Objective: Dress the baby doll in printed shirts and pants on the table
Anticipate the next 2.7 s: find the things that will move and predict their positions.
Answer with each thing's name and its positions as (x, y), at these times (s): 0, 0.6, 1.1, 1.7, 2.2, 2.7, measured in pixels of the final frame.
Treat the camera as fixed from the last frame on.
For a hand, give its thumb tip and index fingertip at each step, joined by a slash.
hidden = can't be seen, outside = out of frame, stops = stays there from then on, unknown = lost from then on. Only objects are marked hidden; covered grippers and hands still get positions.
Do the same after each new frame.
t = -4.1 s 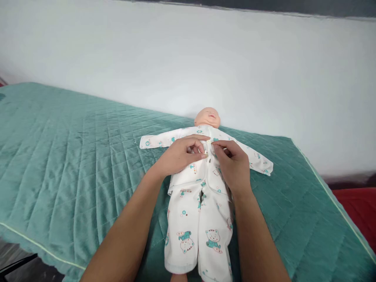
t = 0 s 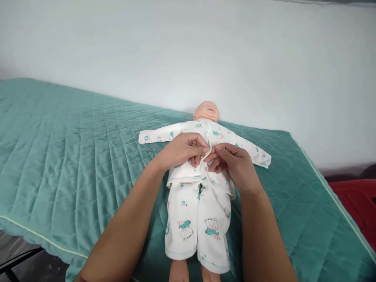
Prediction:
left hand: (209, 150)/(205, 152) (205, 154)/(208, 152) (202, 157)/(207, 149) (203, 144)/(202, 152) (208, 152)/(211, 152) (208, 147)/(203, 152)
right hand: (215, 144)/(211, 154) (218, 143)/(214, 152) (218, 143)/(216, 154) (234, 140)/(231, 141) (218, 145)/(216, 139) (217, 146)/(215, 139)

